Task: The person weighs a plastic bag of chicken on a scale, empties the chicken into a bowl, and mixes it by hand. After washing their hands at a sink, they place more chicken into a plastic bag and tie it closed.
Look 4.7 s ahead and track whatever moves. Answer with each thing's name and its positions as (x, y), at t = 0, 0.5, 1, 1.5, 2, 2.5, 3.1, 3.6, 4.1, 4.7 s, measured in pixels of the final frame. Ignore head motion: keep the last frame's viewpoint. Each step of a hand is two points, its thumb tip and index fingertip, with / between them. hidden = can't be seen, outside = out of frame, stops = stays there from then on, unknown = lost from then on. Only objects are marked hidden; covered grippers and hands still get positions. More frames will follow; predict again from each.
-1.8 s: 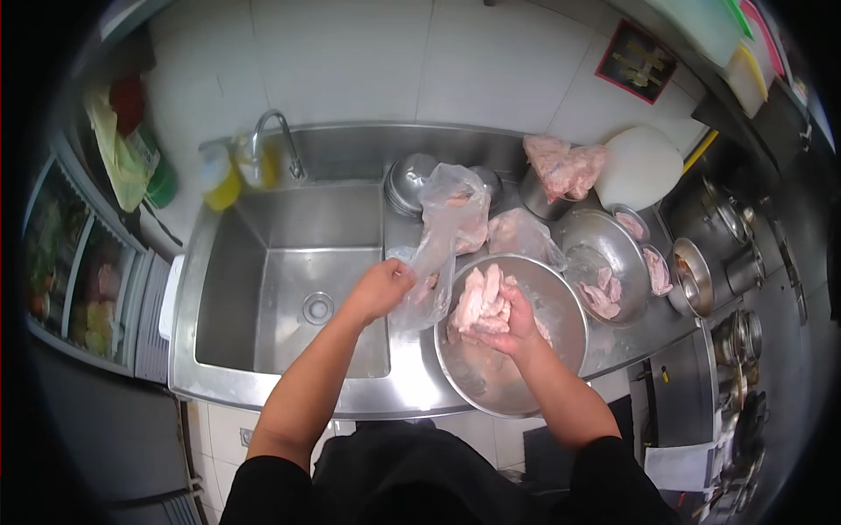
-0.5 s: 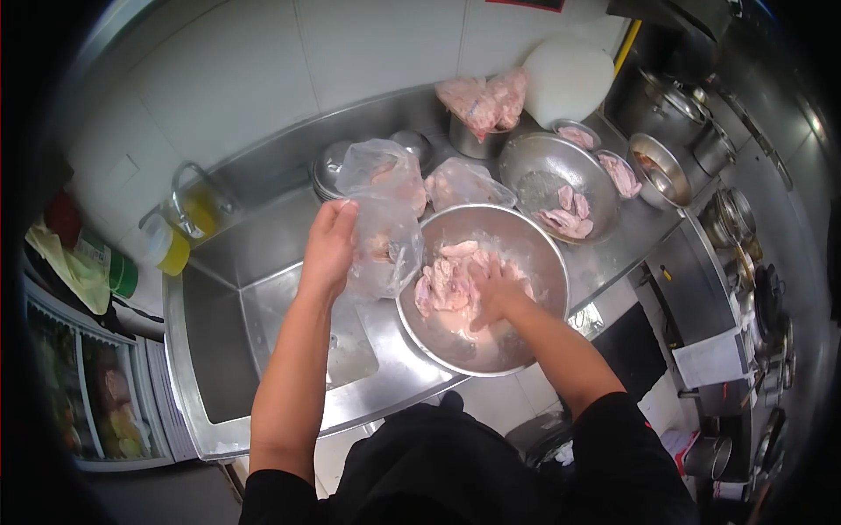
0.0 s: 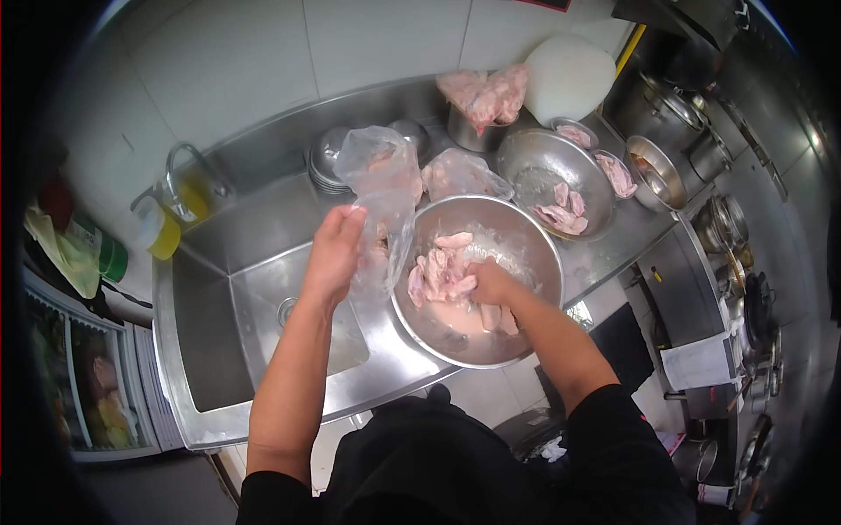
handful of raw chicken wings: (497, 312) (508, 300) (480, 301) (513, 306) (507, 295) (503, 325) (490, 319) (484, 329) (474, 338) (454, 340)
left hand: (360, 211)/(366, 217) (363, 214)/(369, 219) (362, 220)/(368, 224) (359, 224)/(364, 229) (369, 226)/(375, 230) (358, 237)/(364, 240) (366, 237)/(371, 243) stops
right hand: (473, 297)/(467, 278) (517, 301)/(508, 289) (476, 327)/(482, 293) (495, 295)/(488, 288) (502, 287)/(504, 265) (491, 324)/(487, 308) (481, 315)/(465, 307) (458, 313)/(467, 323) (449, 357)/(453, 324) (428, 365)/(437, 319)

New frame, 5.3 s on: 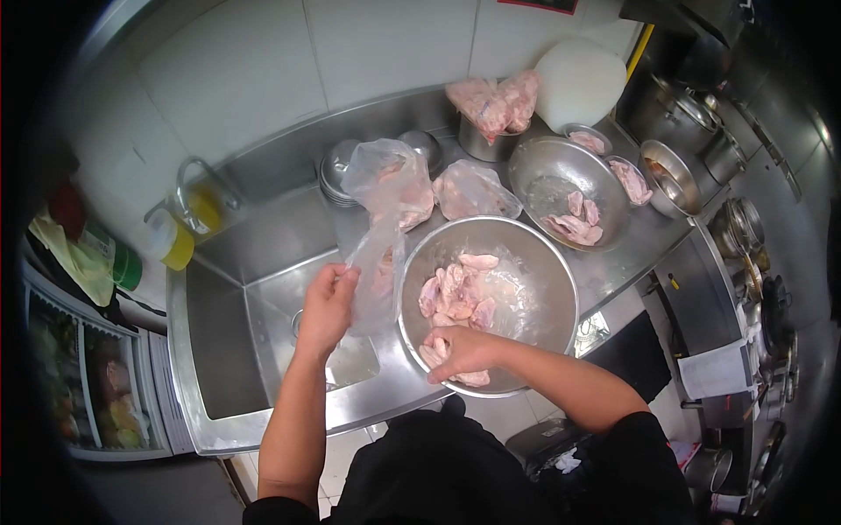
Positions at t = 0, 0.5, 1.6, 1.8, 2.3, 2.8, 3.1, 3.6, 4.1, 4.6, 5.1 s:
clear plastic bag of chicken: (378, 276) (377, 274) (391, 212) (398, 230) (391, 251) stops
handful of raw chicken wings: (451, 362) (450, 313) hidden hidden hidden hidden hidden hidden hidden hidden hidden
handful of raw chicken wings: hidden hidden (451, 279) (453, 278) (485, 272) (478, 275) (500, 266) (523, 272) (528, 266) (505, 309) (480, 324)
left hand: (355, 272)/(356, 277) (355, 273)/(359, 276) (360, 138)/(367, 145) (364, 174)/(372, 180) (355, 215)/(363, 221) (364, 227)/(371, 231) (355, 235)/(363, 238) (362, 233)/(370, 236) (363, 236)/(369, 239) stops
right hand: (435, 382)/(430, 345) (439, 295)/(425, 293) (442, 299)/(466, 259) (443, 297)/(465, 262) (471, 284)/(489, 262) (475, 296)/(491, 264) (487, 276)/(511, 257) (515, 282)/(526, 272) (516, 276)/(530, 273) (506, 327)/(508, 298) (491, 352)/(483, 322)

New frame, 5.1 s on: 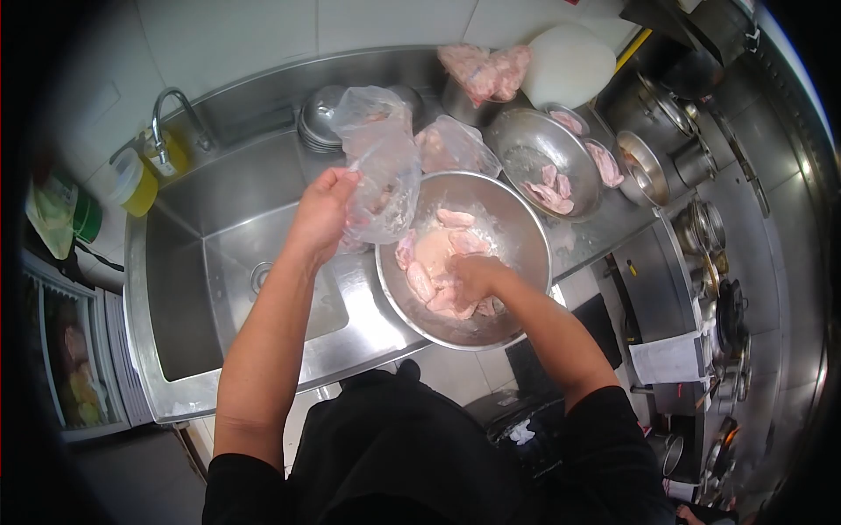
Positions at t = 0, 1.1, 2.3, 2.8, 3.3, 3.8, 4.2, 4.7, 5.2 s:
clear plastic bag of chicken: (381, 193) (380, 195) (378, 199) (376, 200) (378, 201) (379, 203) (384, 200) (351, 206) (368, 188)
handful of raw chicken wings: (455, 278) (432, 240) (413, 260) (497, 232) (500, 275) (495, 277) (499, 203) (361, 185) hidden
left hand: (356, 172)/(363, 179) (350, 172)/(358, 180) (349, 182)/(355, 187) (346, 182)/(355, 189) (359, 180)/(364, 186) (352, 185)/(359, 191) (359, 180)/(367, 187) (320, 154)/(326, 160) (343, 127)/(348, 134)
right hand: (465, 306)/(456, 277) (427, 246)/(431, 240) (414, 276)/(411, 248) (487, 226)/(483, 224) (489, 277)/(495, 268) (482, 274)/(478, 271) (496, 188)/(482, 184) (356, 196)/(357, 182) (455, 193)/(458, 185)

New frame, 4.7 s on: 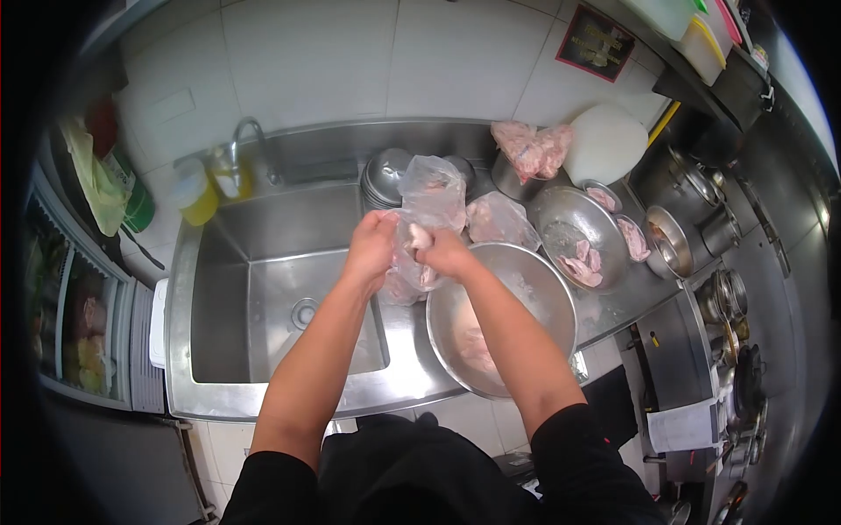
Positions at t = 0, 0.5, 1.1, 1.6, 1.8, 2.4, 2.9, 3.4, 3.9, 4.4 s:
clear plastic bag of chicken: (409, 262) (424, 249) (458, 191) (697, 408) outside hidden hidden hidden hidden hidden
left hand: (393, 215)/(398, 220) (415, 195)/(418, 201) (497, 83)/(508, 86) (790, 360)/(793, 352) unknown
right hand: (416, 255)/(417, 242) (501, 262)/(504, 256) (631, 385)/(630, 382) outside unknown

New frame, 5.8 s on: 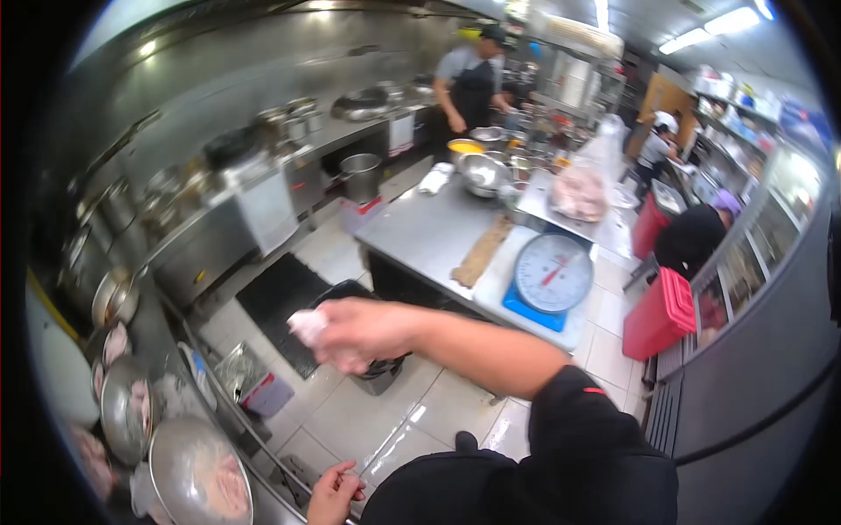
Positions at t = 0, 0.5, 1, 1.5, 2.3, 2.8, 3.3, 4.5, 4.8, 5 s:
raw chicken wing: (310, 327) (665, 155) (613, 149) (607, 169) hidden hidden hidden hidden hidden hidden
raw chicken wing: hidden hidden hidden hidden hidden hidden hidden (184, 409) (414, 222) (617, 133)
left hand: (353, 480)/(352, 467) (594, 161)/(574, 149) (597, 133)/(587, 140) (601, 142)/(598, 146) (611, 151)/(587, 156) (596, 150)/(575, 157) (392, 446)/(387, 441) (316, 496)/(315, 486) (382, 420)/(380, 407) (513, 263)/(508, 253)
right hand: (317, 345)/(306, 338) (667, 161)/(661, 161) (613, 147)/(608, 146) (602, 165)/(604, 163) (683, 217)/(678, 219) (622, 320)/(619, 327) (373, 375)/(376, 373) (184, 420)/(186, 420) (409, 245)/(391, 228) (619, 137)/(598, 123)

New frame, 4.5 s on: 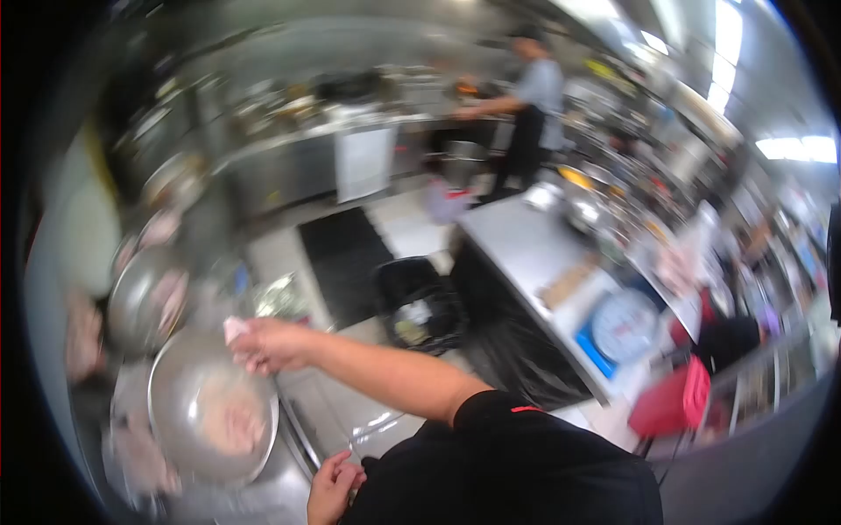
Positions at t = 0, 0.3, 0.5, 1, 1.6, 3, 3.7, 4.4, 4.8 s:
clear plastic bag of chicken: (681, 262) (681, 262) (681, 262) (681, 261) (693, 262) (675, 221) (150, 506) (175, 478) (181, 484)
raw chicken wing: (238, 332) (610, 251) (742, 240) (712, 236) hidden hidden hidden hidden hidden
left hand: (351, 467)/(348, 455) (467, 414)/(463, 399) (644, 313)/(638, 302) (715, 225)/(712, 228) (729, 230)/(721, 234) (706, 164)/(698, 168) unknown
right hand: (234, 345)/(234, 345) (606, 269)/(590, 247) (744, 245)/(732, 226) (709, 241)/(705, 237) (748, 257)/(743, 245) (662, 413)/(658, 418) (547, 374)/(551, 376) (436, 358)/(442, 358) (380, 313)/(382, 314)

